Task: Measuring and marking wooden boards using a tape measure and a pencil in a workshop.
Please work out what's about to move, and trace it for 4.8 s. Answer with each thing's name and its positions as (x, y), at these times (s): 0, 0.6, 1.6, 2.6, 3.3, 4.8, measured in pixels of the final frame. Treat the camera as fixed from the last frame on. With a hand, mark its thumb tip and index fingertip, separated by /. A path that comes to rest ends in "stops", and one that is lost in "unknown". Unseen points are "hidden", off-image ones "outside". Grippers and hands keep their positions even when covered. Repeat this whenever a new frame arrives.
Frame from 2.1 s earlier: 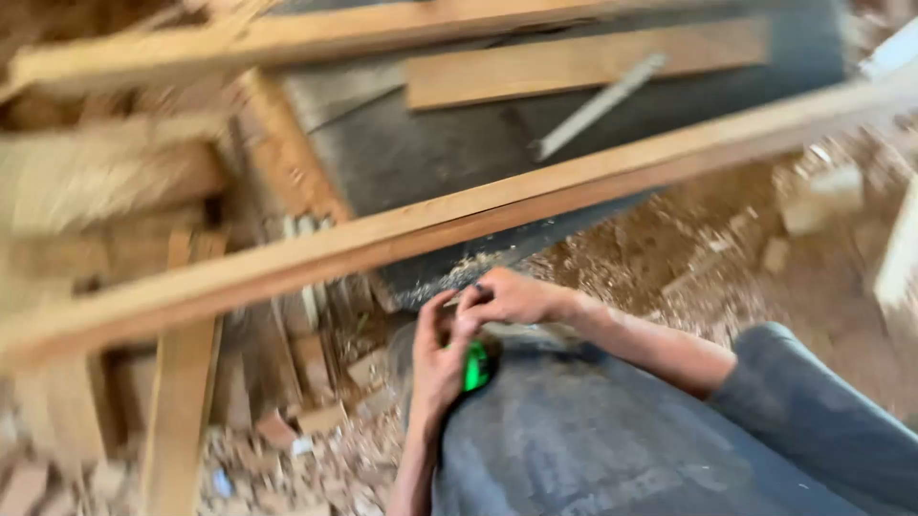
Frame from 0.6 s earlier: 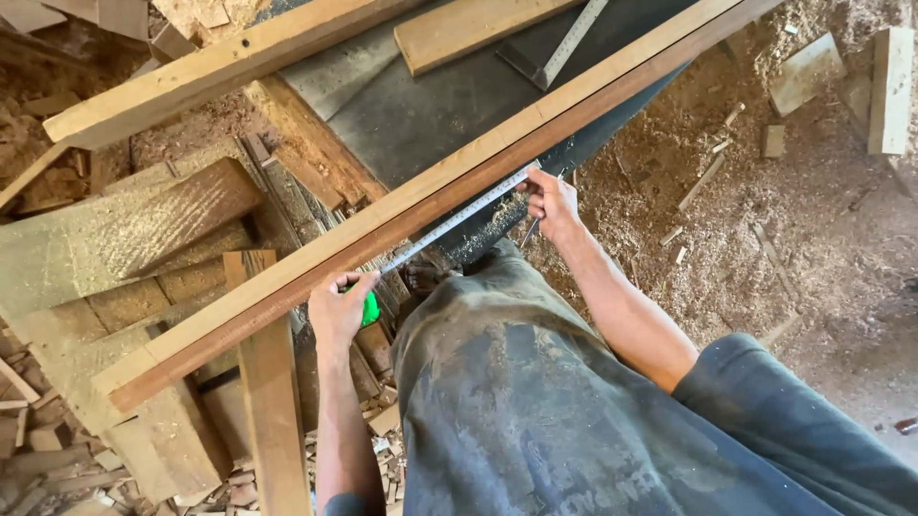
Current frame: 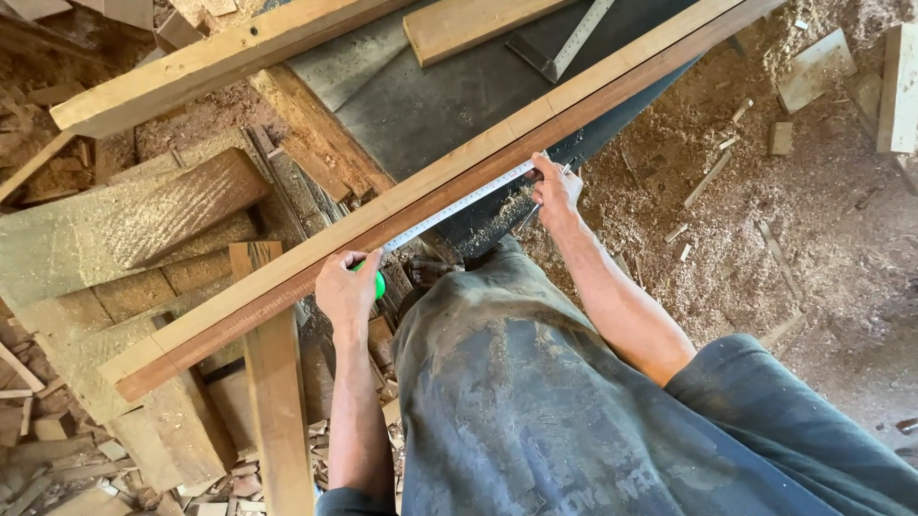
green tape measure: (374, 284) (378, 284) (175, 409) (158, 419) (161, 413) (153, 425)
black pen: (531, 214) (544, 199) (550, 196) (550, 198) hidden (549, 201)
left hand: (379, 255)/(369, 261) (383, 255)/(374, 262) (177, 375)/(173, 383) (162, 385)/(156, 391) (164, 378)/(158, 376) (158, 383)/(145, 398)
right hand: (535, 155)/(537, 170) (536, 155)/(540, 167) (544, 159)/(546, 157) (544, 158)/(546, 156) (558, 177)/(555, 147) (539, 152)/(546, 163)

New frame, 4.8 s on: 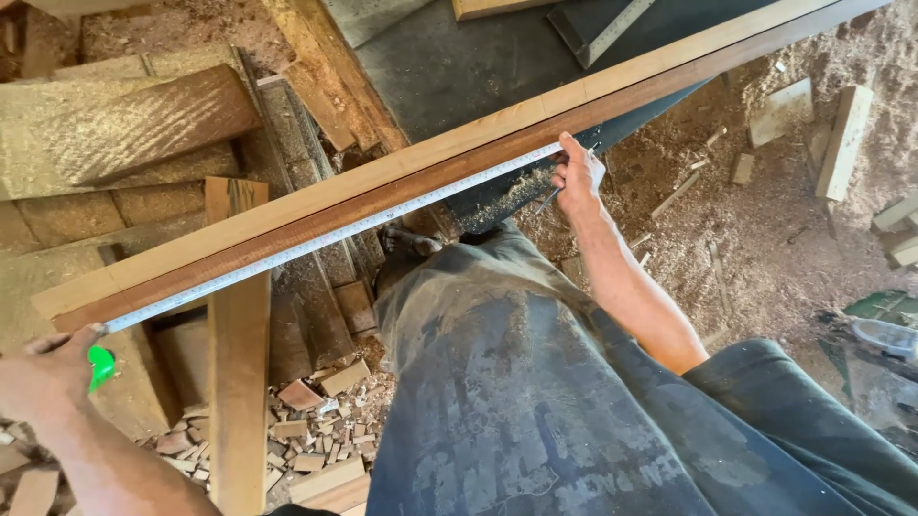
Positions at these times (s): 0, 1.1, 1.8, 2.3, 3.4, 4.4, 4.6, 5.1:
green tape measure: (99, 367) (582, 235) (687, 186) (672, 156) (682, 142) (675, 145) (687, 134) (596, 139)
black pen: (559, 188) (677, 194) (790, 159) (763, 126) (779, 98) (772, 78) (768, 71) (758, 52)
left hand: (98, 321)/(80, 336) (599, 208)/(587, 211) (714, 155)/(698, 160) (703, 124)/(688, 128) (703, 114)/(689, 117) (694, 112)/(682, 118) (692, 109)/(681, 116) (603, 112)/(586, 118)
right hand: (560, 136)/(564, 148) (667, 146)/(666, 151) (805, 114)/(797, 124) (767, 80)/(763, 91) (757, 77)/(753, 85) (740, 80)/(742, 82) (766, 66)/(765, 57) (707, 57)/(713, 54)

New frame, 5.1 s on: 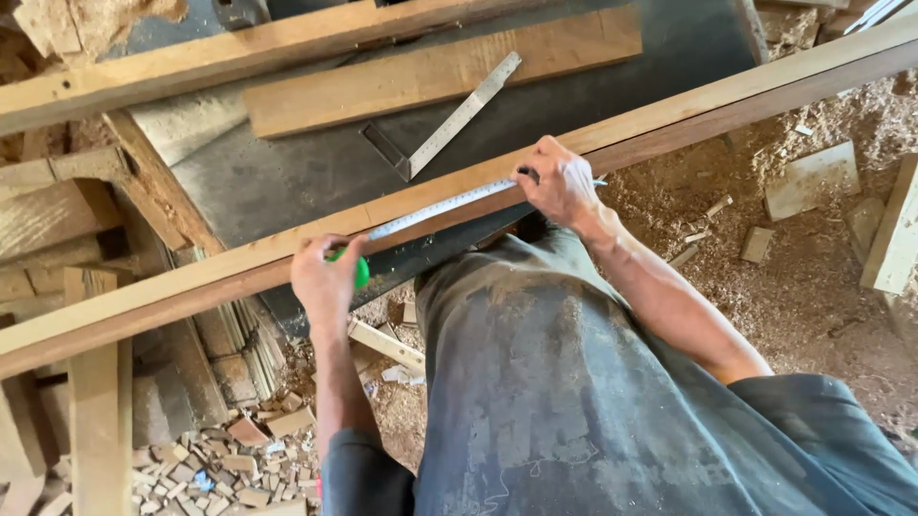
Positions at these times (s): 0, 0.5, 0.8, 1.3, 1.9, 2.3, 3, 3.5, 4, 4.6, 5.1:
green tape measure: (357, 269) (352, 266) (351, 265) (369, 262) (371, 260) (374, 259) (372, 260) (372, 260) (372, 257) (336, 269) (337, 272)
black pen: (574, 176) (544, 168) (543, 169) (546, 173) (552, 167) (551, 166) (551, 165) (553, 165) (550, 164) (554, 155) (491, 184)
left hand: (367, 242)/(353, 246) (356, 234)/(342, 240) (355, 234)/(342, 242) (369, 229)/(358, 237) (377, 228)/(365, 236) (379, 228)/(368, 235) (382, 229)/(369, 236) (381, 230)/(369, 236) (380, 226)/(368, 233) (333, 239)/(319, 246) (336, 238)/(326, 245)
right hand: (515, 178)/(522, 176) (516, 175)/(526, 175) (519, 174)/(527, 172) (513, 177)/(527, 176) (522, 174)/(533, 174) stops

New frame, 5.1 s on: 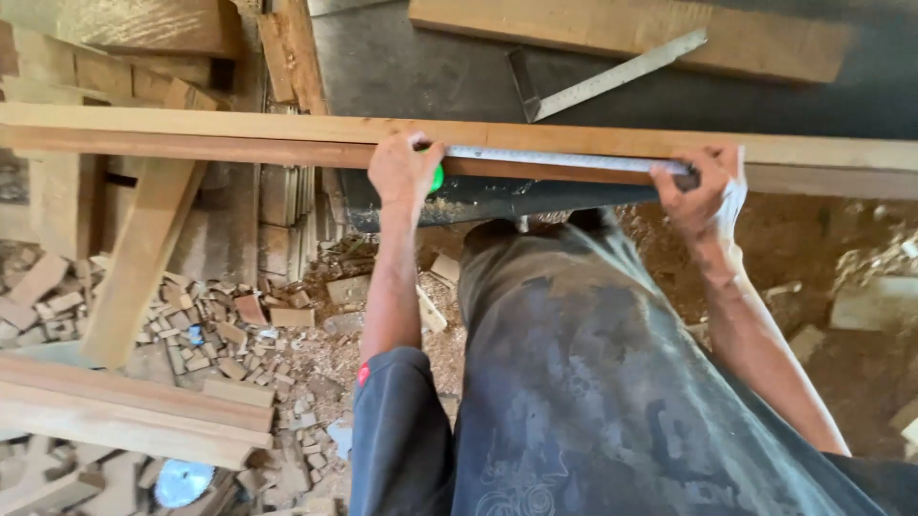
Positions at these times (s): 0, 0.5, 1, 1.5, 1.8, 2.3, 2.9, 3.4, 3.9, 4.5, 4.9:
green tape measure: (435, 178) (296, 264) (204, 192) (204, 174) (199, 174) (201, 174) (212, 178) (2, 165) (3, 156) stops
black pen: (618, 154) (545, 157) (474, 159) (483, 164) (481, 167) (481, 169) (491, 182) (498, 192) (496, 187) (492, 190) (502, 186)
left hand: (446, 145)/(431, 149) (297, 231)/(287, 235) (217, 163)/(206, 167) (221, 148)/(210, 150) (216, 149)/(204, 151) (219, 150)/(210, 151) (221, 150)/(213, 147) (15, 139)/(17, 144) (35, 134)/(29, 137) (33, 137)/(29, 138) (49, 138)/(38, 135)
right hand: (659, 164)/(678, 160) (545, 222)/(549, 221) (444, 163)/(452, 156) (452, 159)/(456, 168) (451, 158)/(454, 167) (454, 158)/(455, 161) (469, 161)/(471, 161) (486, 160)/(485, 167) stops

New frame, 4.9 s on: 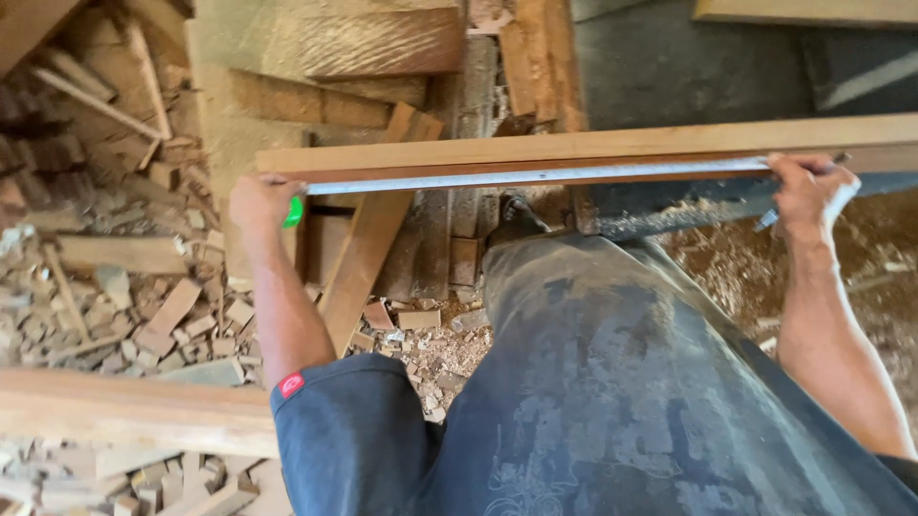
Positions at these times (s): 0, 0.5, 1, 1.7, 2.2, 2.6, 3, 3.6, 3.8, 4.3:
green tape measure: (293, 211) (290, 211) (295, 205) (299, 210) (301, 207) (388, 238) (613, 251) (890, 206) outside (888, 242)
black pen: (810, 183) (821, 161) (817, 158) (816, 160) (822, 157) (895, 182) outside outside outside outside
left hand: (306, 185)/(290, 184) (292, 181)/(265, 186) (286, 180)/(270, 187) (285, 182)/(269, 186) (290, 180)/(267, 182) (365, 214)/(366, 218) (554, 234)/(549, 233) (844, 189)/(826, 181) outside (845, 207)/(826, 207)
right hand: (775, 158)/(778, 163) (763, 156)/(768, 162) (767, 156)/(776, 169) (770, 156)/(780, 172) (774, 156)/(786, 171) (854, 166)/(866, 162) outside outside outside outside

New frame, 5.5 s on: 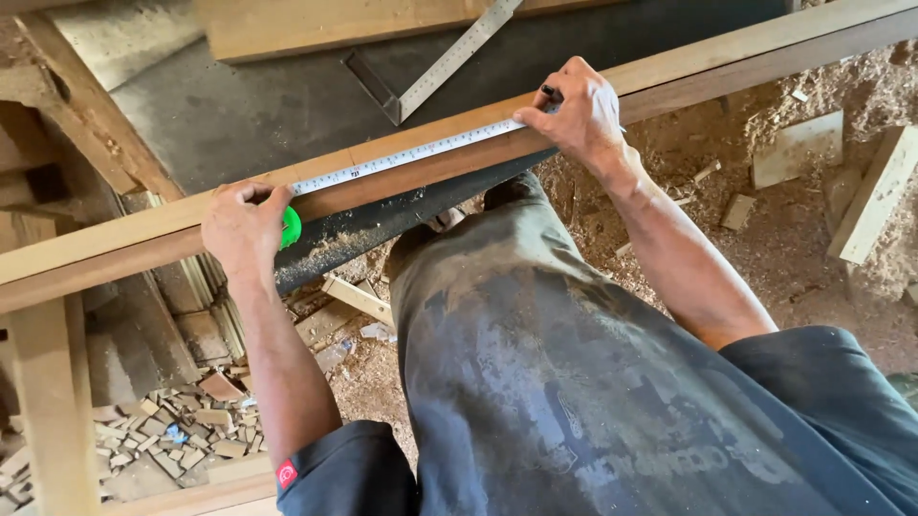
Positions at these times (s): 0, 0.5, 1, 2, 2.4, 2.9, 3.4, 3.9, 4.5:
green tape measure: (288, 226) (287, 226) (289, 225) (311, 219) (322, 218) stops
black pen: (556, 97) (557, 96) (556, 94) (555, 91) (553, 90) (446, 130) (408, 143) stops
left hand: (284, 189)/(283, 193) (286, 190)/(284, 194) (287, 189)/(284, 197) (337, 168)/(299, 197) (342, 167)/(296, 189) (338, 168)/(303, 193) (344, 168)/(299, 192) (343, 166)/(297, 189) (347, 165)/(296, 184)
right hand: (516, 115)/(544, 110) (516, 112)/(545, 112) (518, 114)/(544, 111) (517, 109)/(541, 105) (517, 113)/(540, 111) (408, 144)/(408, 152) (367, 159)/(368, 154) stops

